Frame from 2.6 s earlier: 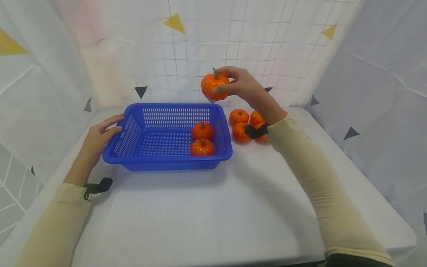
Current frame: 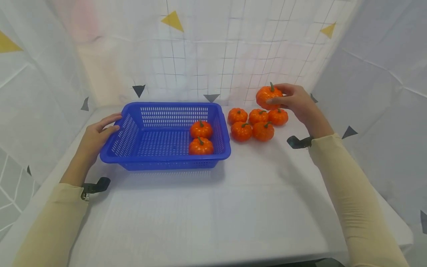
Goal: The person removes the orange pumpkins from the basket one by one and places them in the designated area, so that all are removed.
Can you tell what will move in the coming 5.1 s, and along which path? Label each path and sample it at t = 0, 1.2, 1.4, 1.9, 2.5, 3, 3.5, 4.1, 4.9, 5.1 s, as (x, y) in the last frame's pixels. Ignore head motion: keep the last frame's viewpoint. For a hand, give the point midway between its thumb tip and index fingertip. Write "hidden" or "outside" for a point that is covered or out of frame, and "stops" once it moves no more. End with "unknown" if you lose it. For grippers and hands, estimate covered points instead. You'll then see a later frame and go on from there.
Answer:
small orange pumpkin: (269, 97) (283, 115) (286, 119) (285, 124) (284, 129) stops
right hand: (272, 93) (287, 111) (289, 115) (289, 121) (288, 126) (288, 127) (292, 123) (274, 103) (231, 100) (223, 100)

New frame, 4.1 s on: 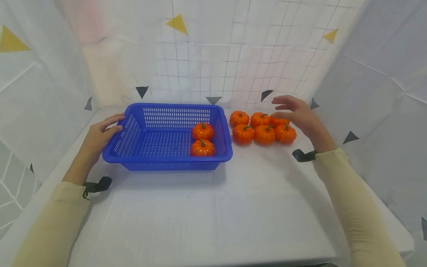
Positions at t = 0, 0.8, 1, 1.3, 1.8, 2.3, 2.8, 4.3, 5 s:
small orange pumpkin: (203, 132) (203, 132) (203, 132) (203, 132) (203, 132) (203, 132) (203, 132) (194, 134) (197, 127)
right hand: (276, 107) (233, 102) (226, 102) (211, 103) (203, 117) (203, 121) (204, 128) (192, 134) (196, 125)

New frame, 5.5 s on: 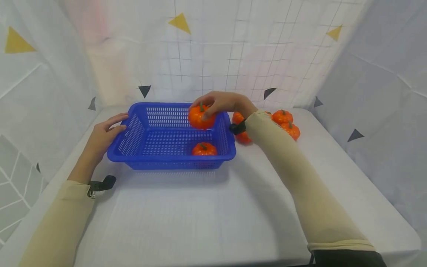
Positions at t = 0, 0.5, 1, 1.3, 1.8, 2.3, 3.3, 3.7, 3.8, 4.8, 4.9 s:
small orange pumpkin: (202, 117) (206, 113) (216, 108) (224, 106) (236, 108) (246, 112) (252, 130) (254, 134) (255, 135) (256, 145) (255, 146)
right hand: (201, 115) (206, 111) (216, 104) (225, 103) (238, 104) (249, 108) (255, 125) (257, 129) (258, 130) (258, 141) (258, 141)

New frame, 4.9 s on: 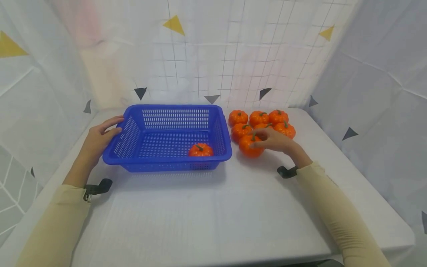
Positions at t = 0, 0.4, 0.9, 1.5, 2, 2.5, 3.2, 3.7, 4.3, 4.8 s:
right hand: (254, 141) (253, 144) (251, 146) (251, 146) (254, 138) (245, 126) (215, 128) (206, 140) (205, 147) (204, 152)

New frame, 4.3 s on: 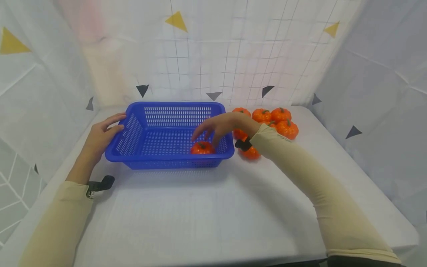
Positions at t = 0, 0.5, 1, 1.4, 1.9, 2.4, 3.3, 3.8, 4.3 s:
small orange pumpkin: (203, 149) (203, 149) (201, 149) (200, 148) (198, 147) (196, 145) (195, 143) (198, 141) (201, 135)
right hand: (207, 145) (206, 150) (204, 153) (203, 153) (200, 151) (197, 147) (198, 143) (200, 139) (203, 135)

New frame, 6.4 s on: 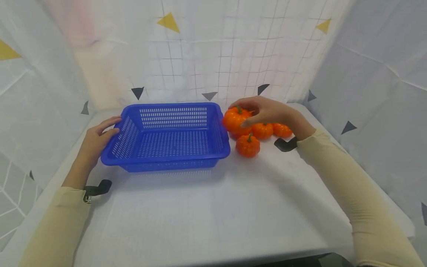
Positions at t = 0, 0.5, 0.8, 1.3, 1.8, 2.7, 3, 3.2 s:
small orange pumpkin: (238, 121) (247, 119) (252, 119) (260, 120) (265, 126) (271, 135) (272, 138) (273, 141)
right hand: (239, 120) (249, 117) (254, 116) (262, 118) (268, 124) (274, 132) (275, 136) (275, 138)

